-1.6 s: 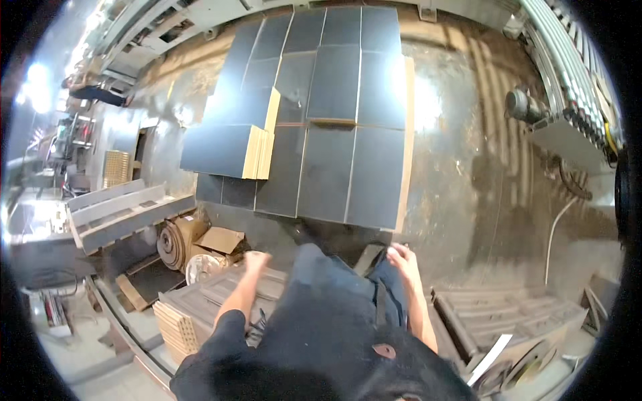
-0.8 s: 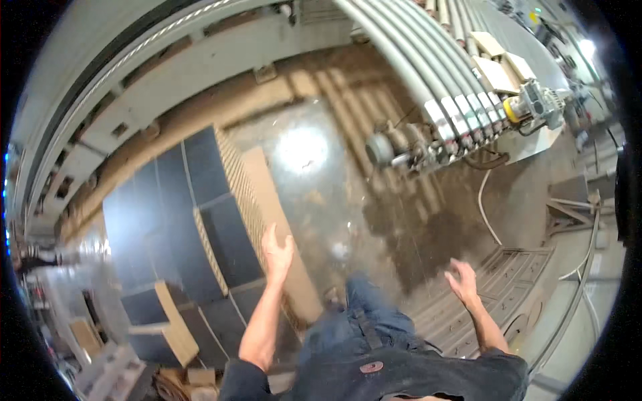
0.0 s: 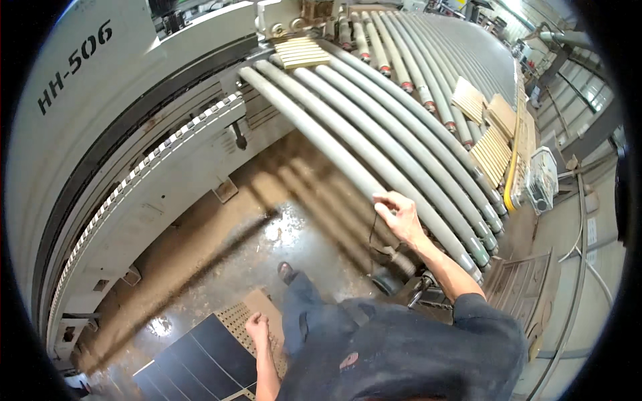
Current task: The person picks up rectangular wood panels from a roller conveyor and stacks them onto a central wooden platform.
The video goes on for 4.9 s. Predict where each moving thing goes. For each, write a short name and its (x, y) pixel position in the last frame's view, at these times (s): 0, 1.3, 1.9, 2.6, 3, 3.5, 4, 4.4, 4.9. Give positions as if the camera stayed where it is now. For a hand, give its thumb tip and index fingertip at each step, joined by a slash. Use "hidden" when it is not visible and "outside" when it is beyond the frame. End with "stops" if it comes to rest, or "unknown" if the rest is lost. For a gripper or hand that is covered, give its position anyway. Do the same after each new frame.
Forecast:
slatted wood panel with black back: (301, 52) (308, 37) (302, 50) (269, 91) (384, 124) (397, 132) (379, 124) stops
left hand: (265, 316)/(261, 313) (259, 100)/(257, 108) (262, 87)/(262, 72) (253, 107)/(250, 101) (217, 91)/(214, 81) (230, 28)/outside (188, 66)/(119, 50) (337, 191)/(334, 186) (335, 244)/(326, 240)
right hand: (378, 205)/(376, 195) (331, 60)/(328, 65) (300, 73)/(300, 65) (301, 90)/(302, 94) (407, 112)/(405, 116) (425, 117)/(434, 128) (358, 103)/(358, 97) (333, 167)/(324, 163) (327, 161)/(324, 157)

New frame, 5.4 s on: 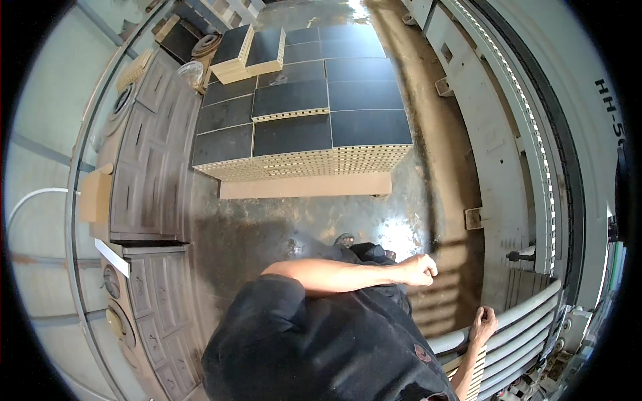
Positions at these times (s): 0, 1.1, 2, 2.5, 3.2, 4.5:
left hand: (429, 281)/(434, 273) (425, 265)/(427, 261) (417, 266)/(419, 261) (437, 266)/(438, 262) (460, 271)/(459, 266) (489, 307)/(485, 308)
right hand: (482, 308)/(483, 309) (478, 313)/(480, 315) (480, 311)/(482, 312) (479, 313)/(481, 313) (474, 309)/(480, 307) (497, 312)/(502, 311)

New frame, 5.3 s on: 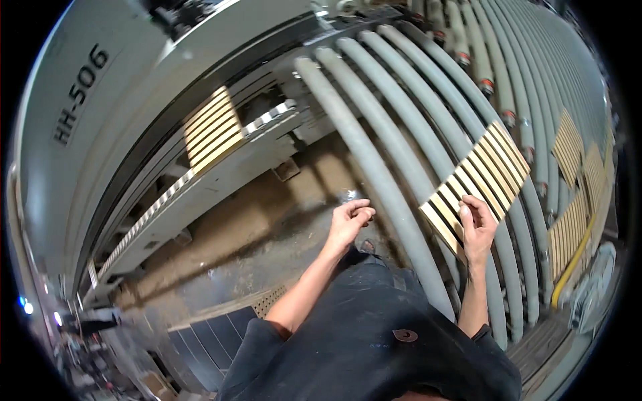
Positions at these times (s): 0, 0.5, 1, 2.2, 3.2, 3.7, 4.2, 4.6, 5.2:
slatted wood panel with black back: (213, 128) (213, 128) (285, 67) (358, 58) (451, 184) (483, 197) (483, 190) (492, 186) (486, 187)
left hand: (367, 210)/(366, 203) (237, 145)/(221, 138) (282, 93)/(263, 86) (341, 81)/(343, 81) (375, 221)/(368, 171) (451, 203)/(446, 186) (470, 187)/(449, 182) (444, 224)/(451, 179) (438, 223)/(453, 185)
right hand: (463, 207)/(464, 198) (343, 108)/(347, 89) (316, 72)/(326, 52) (388, 81)/(397, 91) (462, 162)/(429, 143) (515, 215)/(514, 199) (507, 198)/(517, 197) (483, 243)/(510, 226) (458, 262)/(498, 242)

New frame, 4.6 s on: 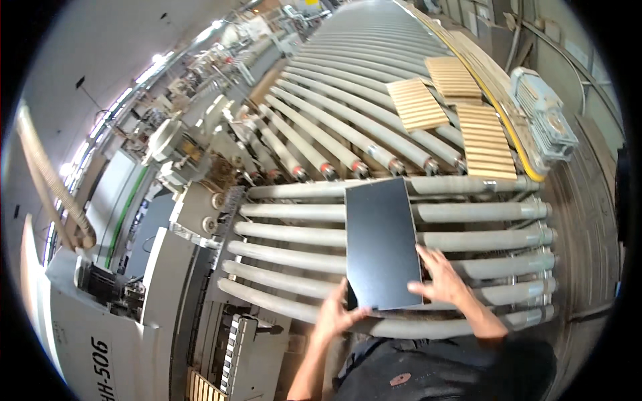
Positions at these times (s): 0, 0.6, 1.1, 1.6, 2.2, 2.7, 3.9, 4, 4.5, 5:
slatted wood panel with black back: (206, 388) (206, 388) (206, 388) (206, 388) (188, 260) (214, 237) (222, 241) (259, 234) (376, 247) (381, 241)
left hand: (370, 308)/(349, 279) (370, 309)/(352, 282) (358, 318)/(338, 293) (232, 324)/(216, 329) (247, 271)/(229, 272) (252, 256)/(243, 251) (277, 312)/(253, 298) (293, 306)/(263, 286) (362, 281)/(354, 272) (372, 305)/(350, 272)
right hand: (410, 285)/(420, 246) (418, 307)/(423, 267) (429, 293)/(427, 261) (282, 278)/(277, 256) (253, 250)/(249, 233) (268, 236)/(281, 225) (277, 242)/(272, 235) (312, 246)/(321, 227) (396, 239)/(409, 238) (417, 273)/(428, 235)

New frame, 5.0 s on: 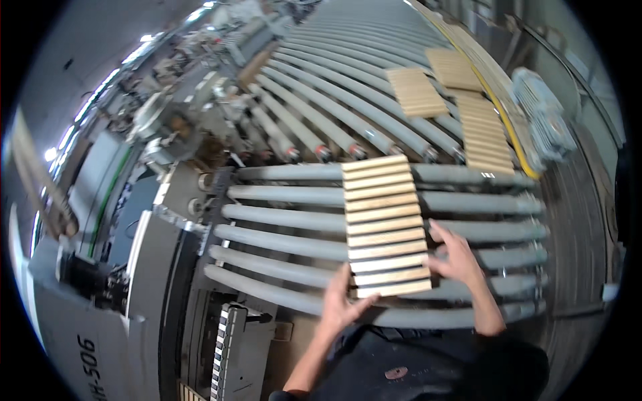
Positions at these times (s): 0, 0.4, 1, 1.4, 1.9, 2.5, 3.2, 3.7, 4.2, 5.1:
slatted wood panel with black back: (386, 227) (385, 227) (388, 226) (399, 213) stops
slatted wood panel with black back: (191, 393) (191, 393) (191, 393) (191, 393) (173, 299) (167, 255) (169, 253) (139, 239) (300, 238) (372, 221)
left hand: (377, 294)/(353, 259) (367, 295)/(355, 265) (369, 302)/(352, 275) (243, 317)/(225, 314) (219, 308)/(207, 313) (235, 257)/(218, 258) (235, 271)/(236, 262) (262, 284)/(234, 267) (310, 290)/(305, 280) (384, 276)/(378, 282)
right hand: (423, 261)/(433, 223) (422, 296)/(426, 247) (426, 300)/(425, 253) (358, 270)/(345, 243) (232, 276)/(222, 255) (240, 229)/(237, 218) (253, 242)/(268, 240) (239, 254)/(239, 235) (357, 226)/(365, 231) (372, 174)/(373, 169)

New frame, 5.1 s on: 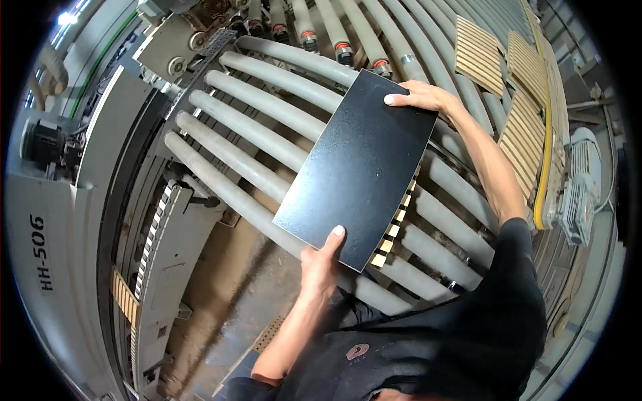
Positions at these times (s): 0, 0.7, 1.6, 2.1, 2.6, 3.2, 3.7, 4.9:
slatted wood panel with black back: hidden (377, 155) (273, 230) hidden hidden hidden hidden hidden
slatted wood panel with black back: hidden (382, 167) (280, 236) hidden hidden hidden hidden hidden
slatted wood panel with black back: (396, 223) (386, 180) (272, 270) hidden hidden hidden hidden hidden
slatted wood panel with black back: (356, 168) (391, 195) (294, 291) (216, 363) (198, 382) (194, 397) outside outside
left hand: (339, 228)/(330, 225) (330, 245)/(311, 217) (293, 337)/(228, 319) (235, 387)/(230, 378) (221, 395)/(229, 396) (209, 399)/(222, 398) (202, 400)/(209, 399) outside
right hand: (387, 101)/(390, 95) (457, 156)/(457, 123) (334, 198)/(342, 153) (193, 311)/(199, 287) (174, 357)/(180, 347) (180, 389)/(184, 379) outside/(192, 396) outside

